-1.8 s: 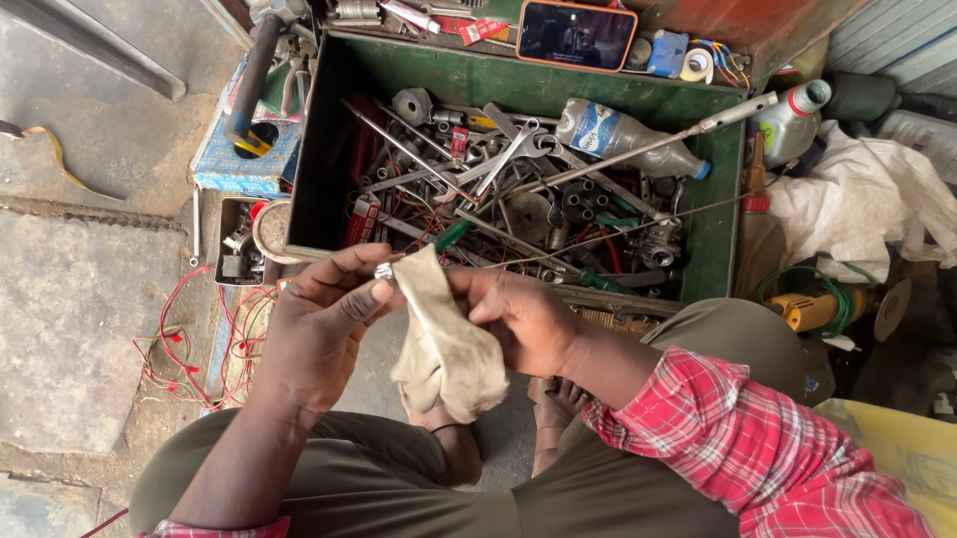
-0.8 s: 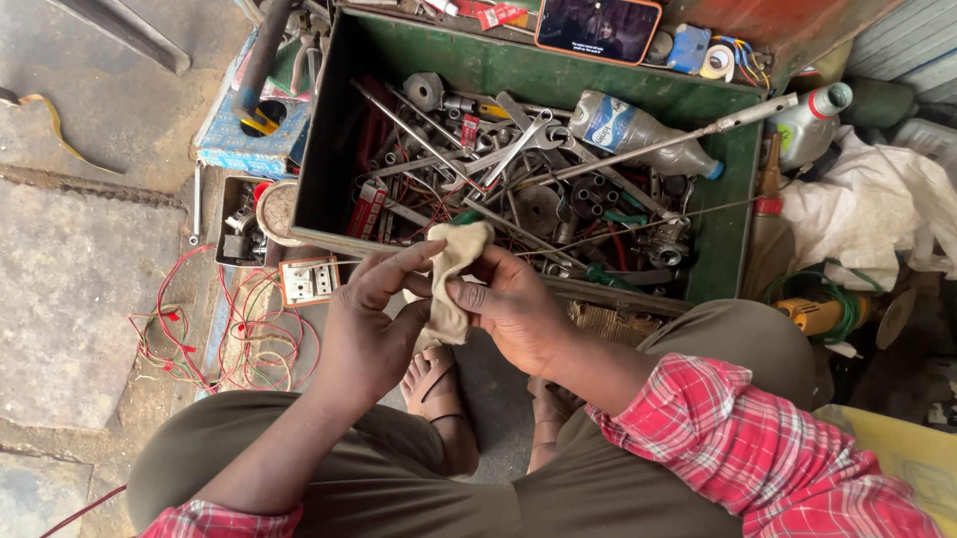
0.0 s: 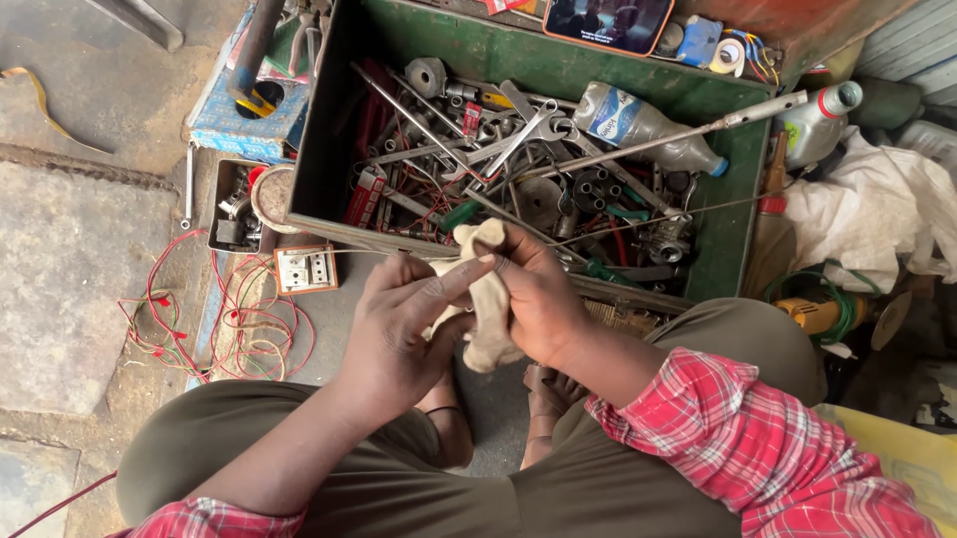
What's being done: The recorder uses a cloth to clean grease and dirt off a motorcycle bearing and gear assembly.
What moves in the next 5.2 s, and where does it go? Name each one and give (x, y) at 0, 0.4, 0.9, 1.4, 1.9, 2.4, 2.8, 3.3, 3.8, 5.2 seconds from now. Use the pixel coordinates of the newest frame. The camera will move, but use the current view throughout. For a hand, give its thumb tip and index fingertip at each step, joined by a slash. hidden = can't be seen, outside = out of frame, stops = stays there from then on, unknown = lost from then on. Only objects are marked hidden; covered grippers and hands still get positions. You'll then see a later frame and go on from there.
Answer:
beige cleaning cloth: (484, 299) (486, 303) (489, 308) (464, 246) (440, 266) (473, 358) (475, 332) (454, 361) (472, 299) (458, 311)
small metal needle roller bearing: hidden (459, 298) (457, 297) (419, 275) (412, 277) (438, 281) (449, 256) (445, 285) (427, 265) (424, 277)
left hand: (465, 323)/(483, 256) (478, 322)/(460, 262) (467, 323)/(462, 270) (410, 258)/(434, 255) (396, 248)/(418, 269) (436, 291)/(441, 263) (422, 303)/(431, 240) (439, 302)/(453, 260) (425, 274)/(424, 252) (400, 300)/(426, 247)
right hand: (484, 253)/(471, 235) (476, 246)/(468, 241) (471, 249)/(466, 243) (500, 235)/(494, 219) (452, 300)/(422, 262) (480, 298)/(441, 295) (493, 304)/(453, 278) (476, 326)/(426, 291) (446, 340)/(433, 286) (450, 339)/(434, 284)

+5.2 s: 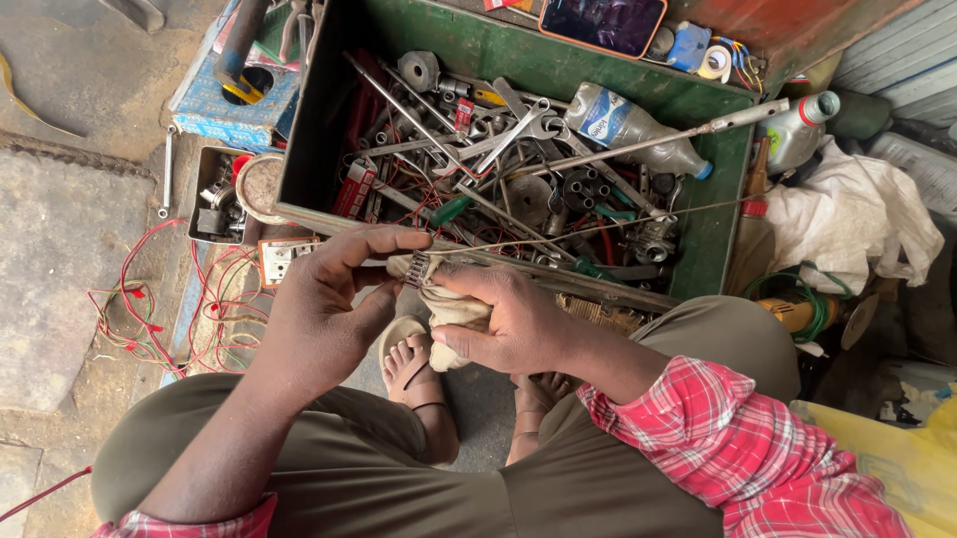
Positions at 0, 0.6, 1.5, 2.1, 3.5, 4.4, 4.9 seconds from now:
beige cleaning cloth: (450, 306) (449, 315) (447, 316) (462, 348) (451, 313) stops
small metal needle roller bearing: (417, 271) (410, 282) (405, 287) (432, 277) (417, 280) stops
left hand: (392, 294)/(421, 240) (391, 302)/(418, 256) (397, 267)/(417, 267) (432, 301)/(435, 252) (424, 307)/(430, 259) (411, 279)/(427, 249) (418, 300)/(424, 271)
right hand: (442, 335)/(426, 279) (437, 341)/(419, 294) (432, 348)/(412, 301) (505, 325)/(437, 297) (447, 333)/(426, 296) (453, 331)/(424, 288) (449, 335)/(436, 307)

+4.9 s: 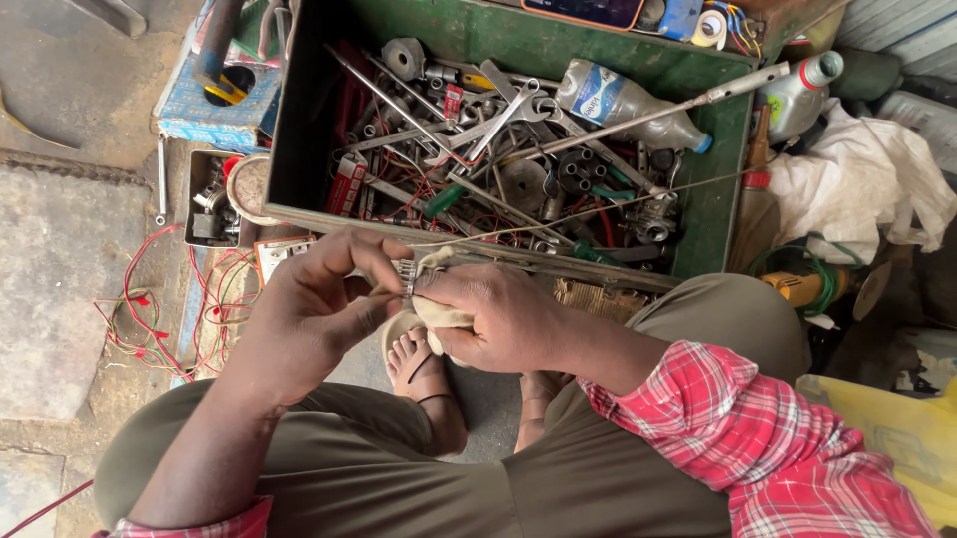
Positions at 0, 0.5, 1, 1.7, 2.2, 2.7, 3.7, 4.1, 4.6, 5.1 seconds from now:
beige cleaning cloth: (440, 311) (439, 312) (444, 318) (449, 264) (453, 357) (446, 316) (456, 249) (450, 248) (448, 351) (453, 331)
small metal needle roller bearing: (407, 278) (407, 279) (410, 283) (401, 314) (408, 296) (414, 298) (425, 345) (410, 279) (389, 265) (390, 269)
left hand: (399, 299)/(404, 269) (391, 281)/(401, 249) (416, 313)/(425, 266) (414, 284)/(375, 327) (406, 315)/(417, 279) (416, 326)/(415, 279) (424, 299)/(418, 364) (424, 296)/(425, 290) (398, 292)/(402, 248) (392, 295)/(402, 248)
right hand: (437, 332)/(422, 304) (433, 337)/(421, 307) (442, 331)/(425, 305) (438, 324)/(402, 309) (442, 343)/(417, 318) (433, 353)/(412, 330) (450, 334)/(446, 323) (441, 306)/(412, 288) (428, 307)/(399, 276) (433, 309)/(399, 281)

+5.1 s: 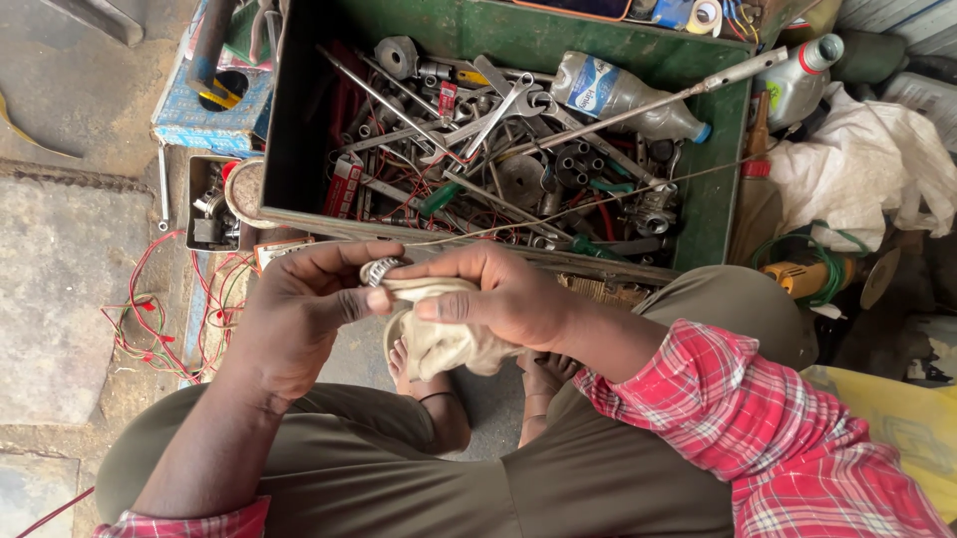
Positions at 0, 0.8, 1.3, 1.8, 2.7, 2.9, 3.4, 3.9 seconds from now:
beige cleaning cloth: (446, 332) (450, 326) (405, 235) (442, 305) (386, 255) (385, 250) (396, 239) (408, 326)
small metal needle roller bearing: (381, 272) (397, 281) (408, 282) (422, 284) (445, 253) (451, 246) (461, 227) (425, 319)
left hand: (384, 298)/(393, 251) (406, 314)/(383, 303) (415, 318)/(382, 302) (414, 294)/(392, 291) (300, 243)/(275, 249) (282, 238)/(258, 251) (271, 250)/(249, 260) (456, 357)/(436, 254)
right hand: (425, 310)/(391, 284) (428, 306)/(413, 287) (420, 316)/(456, 291) (413, 320)/(404, 269) (429, 275)/(431, 233) (432, 268)/(437, 229) (436, 259)/(446, 216) (423, 339)/(399, 298)

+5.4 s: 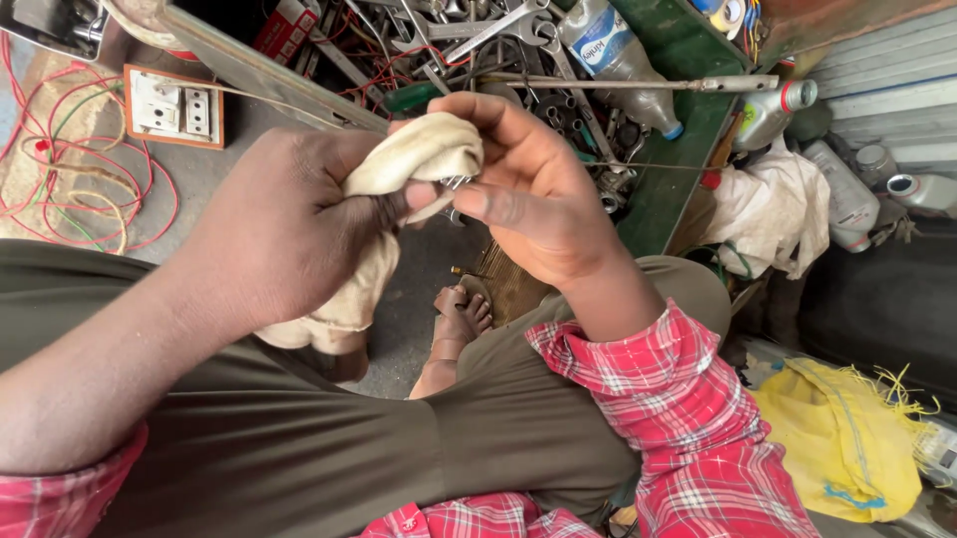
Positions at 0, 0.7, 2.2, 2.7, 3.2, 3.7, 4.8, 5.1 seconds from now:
beige cleaning cloth: (377, 209) (400, 191) (581, 298) (574, 183) (523, 167) (429, 236) (489, 180) (418, 269)
small metal needle roller bearing: (456, 179) (463, 166) (520, 278) (522, 96) (461, 97) (442, 74) hidden hidden
left hand: (426, 196)/(416, 177) (442, 191)/(414, 183) (534, 345)/(562, 278) (527, 108)/(540, 107) (436, 68)/(473, 76) (449, 77)/(456, 51) (451, 176)/(431, 190) (445, 200)/(507, 168)
right hand: (464, 192)/(444, 108) (471, 194)/(464, 112) (571, 357)/(559, 281) (590, 182)/(586, 118) (532, 146)/(529, 132) (445, 164)/(416, 137) (452, 207)/(455, 182) (488, 237)/(470, 220)

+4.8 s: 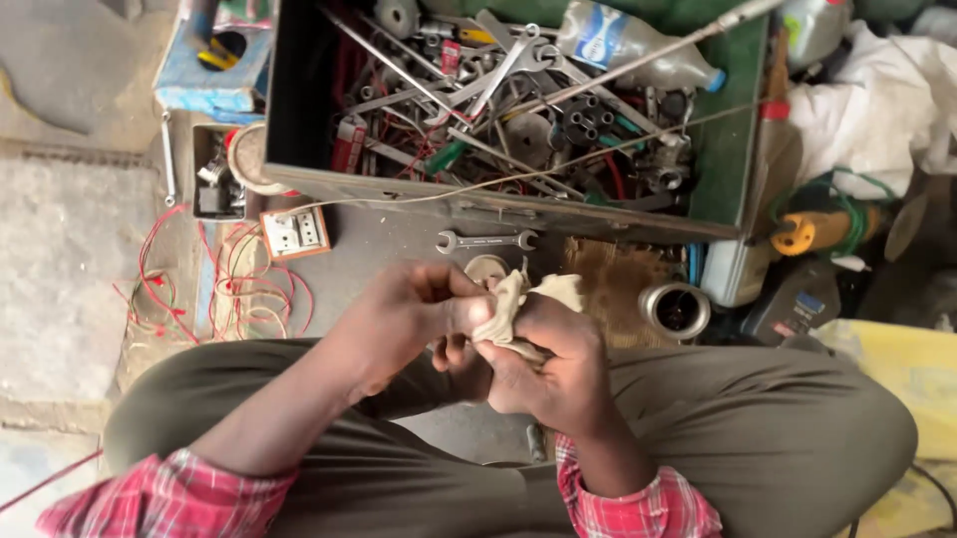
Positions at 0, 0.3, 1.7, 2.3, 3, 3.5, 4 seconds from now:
beige cleaning cloth: (513, 311) (484, 393) (499, 360) (501, 366) (521, 345) (531, 310) (500, 322)
small metal needle roller bearing: hidden hidden (495, 323) (507, 317) (521, 310) (502, 301) (494, 283)
left hand: (488, 309)/(480, 318) (477, 351)/(507, 326) (500, 315)/(514, 289) (500, 341)/(529, 319) (504, 338)/(533, 290) (489, 316)/(510, 296) (479, 289)/(495, 274)
right hand: (489, 345)/(488, 320) (531, 350)/(515, 336) (505, 358)/(498, 358) (524, 347)/(514, 328) (531, 346)/(522, 311) (498, 338)/(509, 306) (494, 333)/(494, 326)

